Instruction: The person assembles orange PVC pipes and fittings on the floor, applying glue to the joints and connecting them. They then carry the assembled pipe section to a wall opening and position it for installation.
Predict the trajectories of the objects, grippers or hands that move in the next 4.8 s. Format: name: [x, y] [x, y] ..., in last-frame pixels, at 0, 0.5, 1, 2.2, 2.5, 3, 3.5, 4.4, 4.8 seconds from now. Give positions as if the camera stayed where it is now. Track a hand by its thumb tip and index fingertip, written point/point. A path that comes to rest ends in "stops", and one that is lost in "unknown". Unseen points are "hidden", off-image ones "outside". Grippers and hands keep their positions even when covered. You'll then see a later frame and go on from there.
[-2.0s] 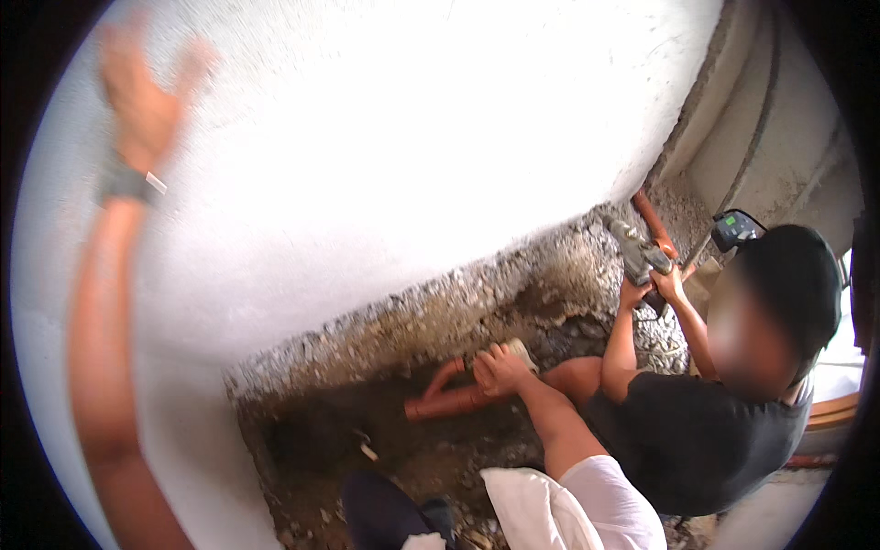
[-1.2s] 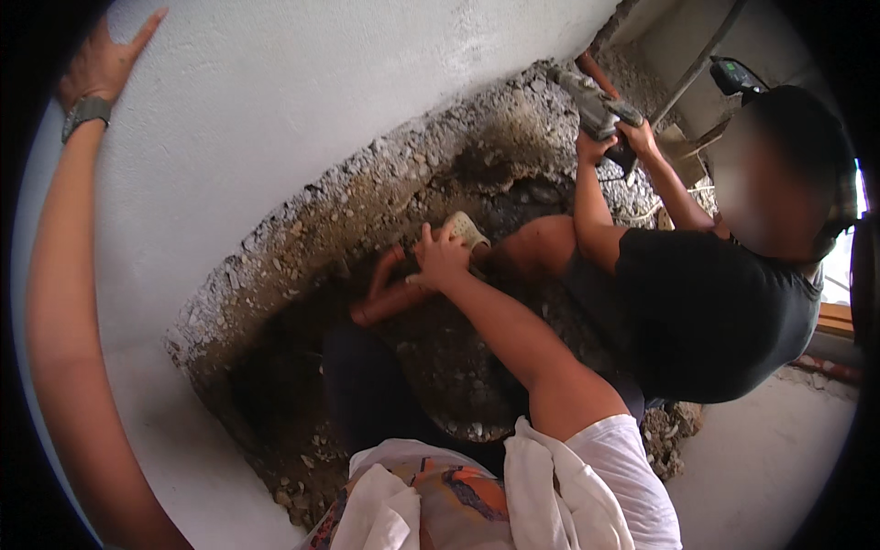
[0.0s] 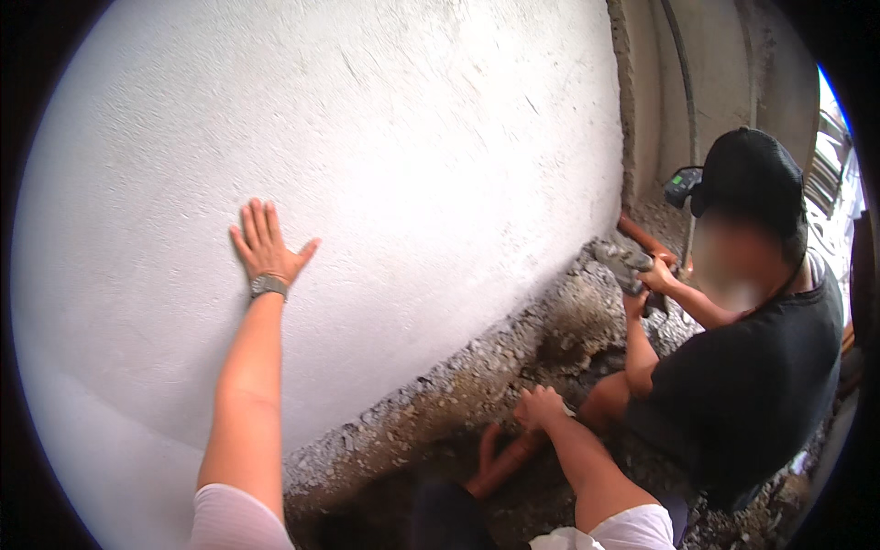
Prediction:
right hand: [527, 425]/[526, 392] [527, 410]/[531, 391] [532, 423]/[531, 391] [540, 409]/[538, 392] [532, 419]/[534, 394] [532, 416]/[532, 393] [534, 417]/[535, 393] stops

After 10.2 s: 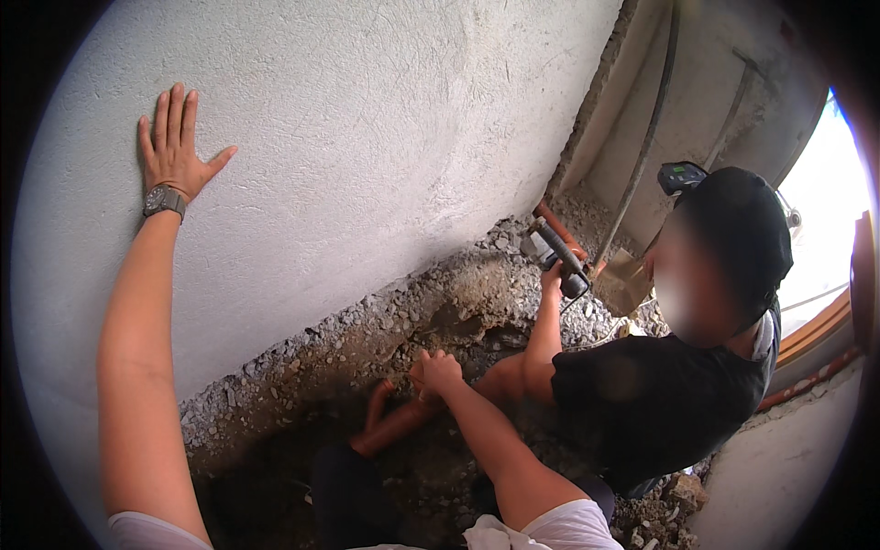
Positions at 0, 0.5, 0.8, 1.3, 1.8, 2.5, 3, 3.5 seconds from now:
right hand: [423, 397]/[425, 352] [423, 395]/[424, 351] [424, 397]/[425, 354] [425, 385]/[425, 356] [423, 376]/[424, 354] [421, 389]/[424, 353] [424, 381]/[427, 351] [426, 394]/[433, 353]

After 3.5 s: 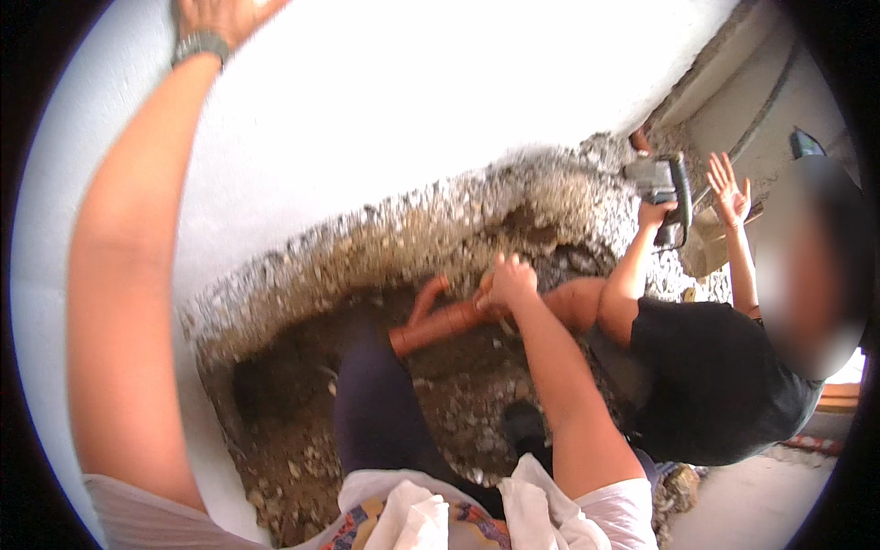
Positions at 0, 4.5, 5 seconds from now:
right hand: [485, 299]/[502, 255] [474, 294]/[487, 268] [476, 298]/[489, 264]

